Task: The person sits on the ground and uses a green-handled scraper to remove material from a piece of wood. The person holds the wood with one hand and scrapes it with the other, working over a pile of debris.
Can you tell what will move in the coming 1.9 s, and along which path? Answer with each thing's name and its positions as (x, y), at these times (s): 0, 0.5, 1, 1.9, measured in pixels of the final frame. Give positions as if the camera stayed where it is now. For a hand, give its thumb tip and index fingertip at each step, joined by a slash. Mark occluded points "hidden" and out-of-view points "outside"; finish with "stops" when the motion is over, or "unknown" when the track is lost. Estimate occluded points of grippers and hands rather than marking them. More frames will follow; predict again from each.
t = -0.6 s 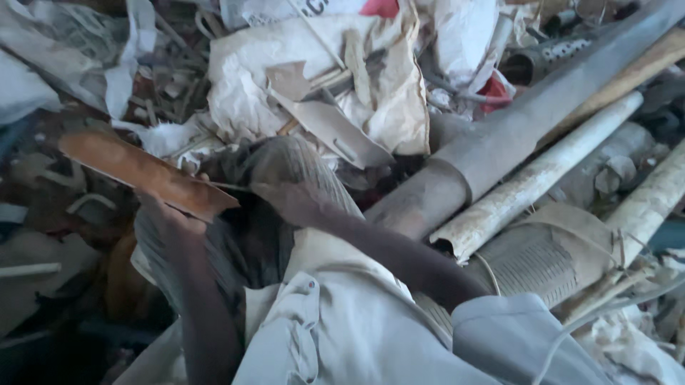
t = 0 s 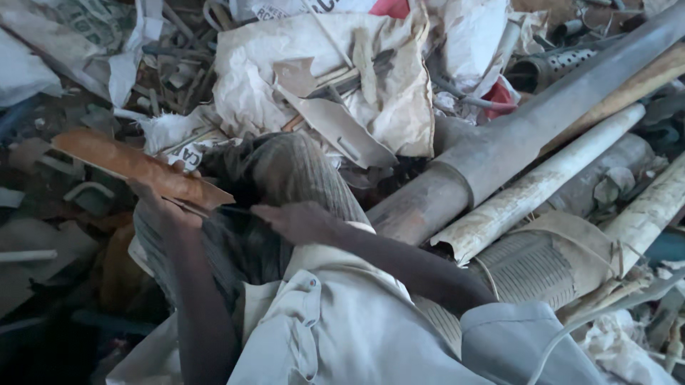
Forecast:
flat orange-brown piece of wood: (142, 170) (142, 174) (152, 173) (154, 163)
green-handled scraper: (240, 210) (244, 188) (237, 192) (238, 206)
left hand: (127, 185)/(152, 160) (136, 183)/(145, 164) (144, 182)/(162, 162) (167, 177)/(159, 151)

